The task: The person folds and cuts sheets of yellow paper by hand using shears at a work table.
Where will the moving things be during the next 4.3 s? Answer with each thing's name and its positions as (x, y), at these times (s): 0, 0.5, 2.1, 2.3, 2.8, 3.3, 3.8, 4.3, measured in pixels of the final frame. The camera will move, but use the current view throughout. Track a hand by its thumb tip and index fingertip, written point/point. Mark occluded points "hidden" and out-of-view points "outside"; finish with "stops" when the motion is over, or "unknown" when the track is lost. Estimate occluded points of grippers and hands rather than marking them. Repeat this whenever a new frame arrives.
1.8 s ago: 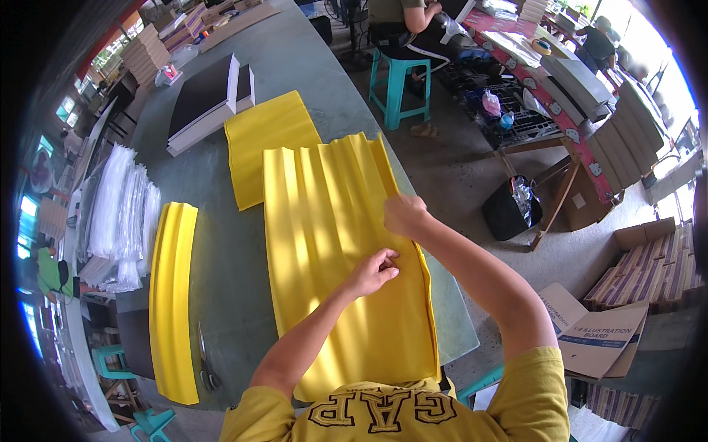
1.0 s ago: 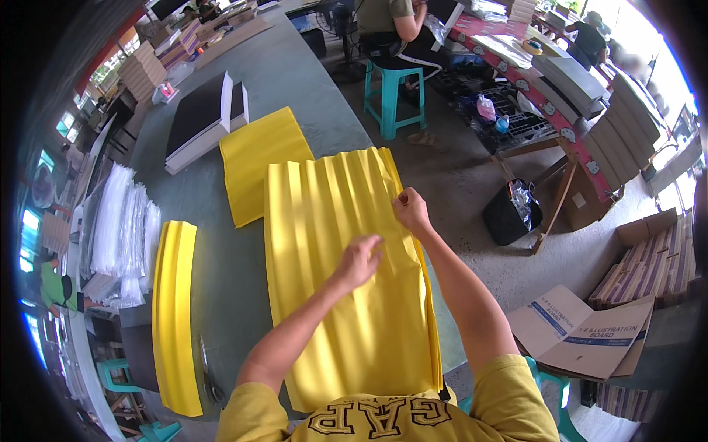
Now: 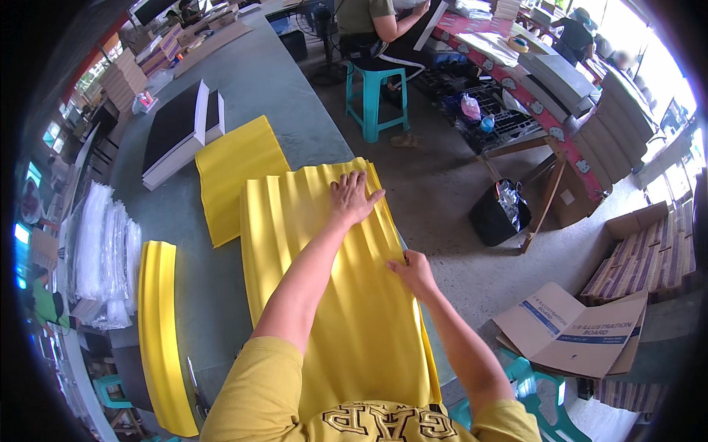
large rippled yellow paper sheet: (337, 282) (335, 283) (330, 304) (330, 295) (329, 290) (327, 288) (326, 290) (322, 302)
left hand: (383, 193)/(362, 171) (391, 231)/(374, 205) (401, 253)/(378, 216) (397, 243)/(383, 220) (327, 281)/(306, 249) unknown
right hand: (386, 264)/(395, 265) (384, 262)/(393, 264) (426, 379)/(436, 370) (361, 333)/(367, 318) (345, 347)/(351, 315) (349, 354)/(355, 322) (352, 349)/(357, 316) (351, 341)/(356, 308)

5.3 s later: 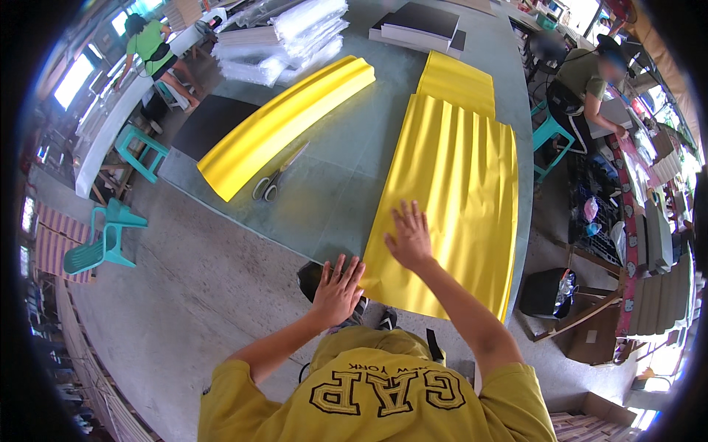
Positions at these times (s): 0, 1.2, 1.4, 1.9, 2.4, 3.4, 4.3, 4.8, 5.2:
large rippled yellow paper sheet: (451, 199) (458, 190) (462, 188) (457, 187) (454, 188) (465, 201) (447, 211) (447, 211) (442, 201)
gray-handled metal shears: (277, 176) (277, 176) (277, 176) (277, 176) (277, 176) (277, 176) (277, 176) (271, 190) (250, 238)
left hand: (359, 292)/(359, 266) (398, 153)/(390, 164) (404, 173)/(388, 179) (417, 122)/(409, 129) (404, 85)/(402, 91) (325, 334)/(321, 338) (282, 180)/(280, 176) (264, 208)/(262, 197) (262, 261)/(256, 249)
right hand: (386, 236)/(394, 209) (376, 243)/(388, 218) (378, 244)/(391, 218) (376, 245)/(384, 218) (367, 239)/(377, 210) (390, 229)/(395, 209) outside (379, 289)/(371, 288) (376, 271)/(369, 269)

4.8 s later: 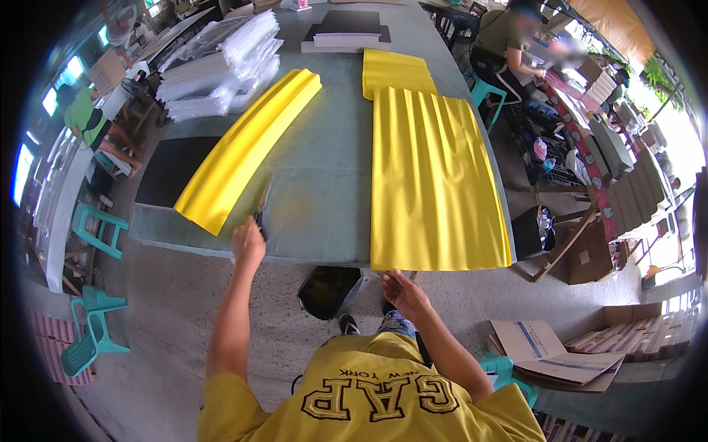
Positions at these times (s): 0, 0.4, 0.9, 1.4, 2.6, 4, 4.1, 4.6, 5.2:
gray-handled metal shears: (261, 212) (258, 264) (332, 301) (333, 303) (352, 297) (359, 292) (358, 293) (355, 296) (349, 304)
left hand: (255, 236)/(249, 226) (275, 286)/(263, 278) (344, 324)/(340, 314) (343, 326)/(362, 321) (358, 323)/(378, 315) (361, 323)/(382, 313) (358, 325)/(381, 313) (349, 328)/(374, 318) (348, 345)/(366, 339)
right hand: (397, 272)/(387, 276) (390, 255)/(382, 257) (383, 234)/(362, 242) (375, 240)/(361, 241) (379, 240)/(364, 240) (364, 227)/(369, 214) (363, 224)/(373, 205) (363, 232)/(370, 208) (360, 234)/(367, 209)

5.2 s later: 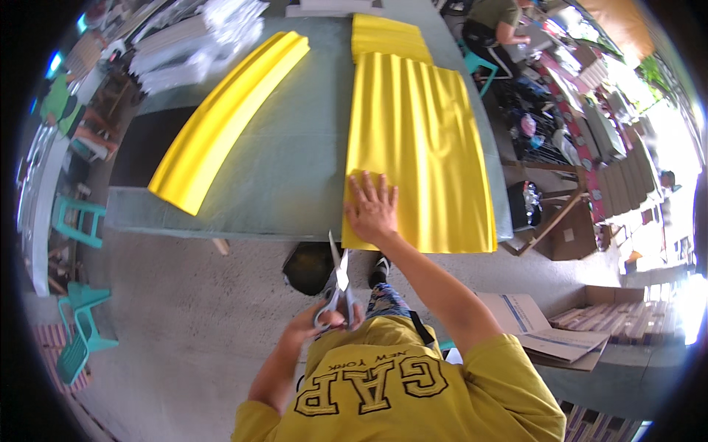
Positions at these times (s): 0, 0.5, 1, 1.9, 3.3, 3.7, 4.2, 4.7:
large rippled yellow paper sheet: (416, 149) (417, 152) (429, 155) (427, 166) (414, 171) (412, 107) (405, 194) (403, 185)
gray-handled metal shears: (340, 283) (282, 183) (284, 170) stops
left hand: (339, 327)/(357, 318) (273, 209)/(254, 202) (337, 184)/(359, 163) (362, 194)/(372, 188) (317, 193)/(318, 188) (318, 162)/(316, 161) (324, 208)/(324, 215) (322, 205)/(327, 193)
right hand: (347, 206)/(355, 178) (431, 269)/(422, 274) (450, 253)/(439, 250) (426, 170)/(428, 149) (465, 252)/(458, 230) (484, 185)/(480, 185) (459, 230)/(445, 211) (460, 213)/(447, 199)

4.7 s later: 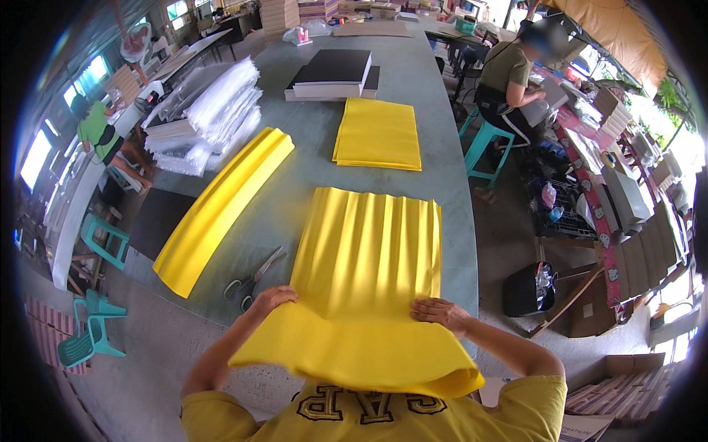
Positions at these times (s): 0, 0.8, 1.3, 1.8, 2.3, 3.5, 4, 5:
large rippled yellow paper sheet: (365, 298) (368, 294) (373, 297) (374, 241) (382, 252) (384, 272) stops
left hand: (289, 308)/(295, 298) (294, 301)/(302, 298) (371, 308)/(381, 308) (289, 272)/(301, 278) (309, 271)/(300, 276) (336, 217)/(330, 225) stops
right hand: (422, 328)/(410, 314) (421, 335)/(409, 313) (433, 327)/(424, 317) (438, 288)/(436, 289) (444, 295)/(445, 296) (457, 257)/(468, 239) (345, 238)/(355, 214) (341, 236)/(352, 214)

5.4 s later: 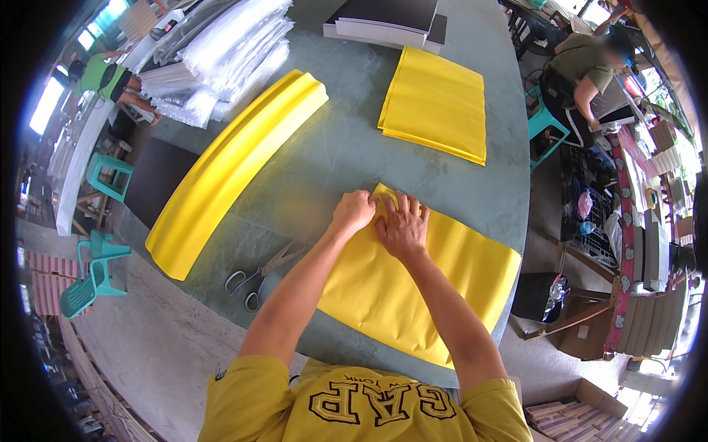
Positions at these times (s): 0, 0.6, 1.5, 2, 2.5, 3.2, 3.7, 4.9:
left hand: (372, 197)/(363, 205) (327, 294)/(315, 294) (322, 308)/(313, 314) (370, 279)/(365, 260) (379, 307)/(364, 260) (389, 304)/(381, 264) (374, 292)/(373, 259) (365, 296)/(359, 261)
right hand: (379, 220)/(385, 194) (381, 210)/(386, 184) (380, 211)/(386, 185) (380, 211)/(385, 184) (381, 212)/(386, 186) (381, 211)/(390, 185) (349, 310)/(373, 279) (440, 255)/(459, 232)

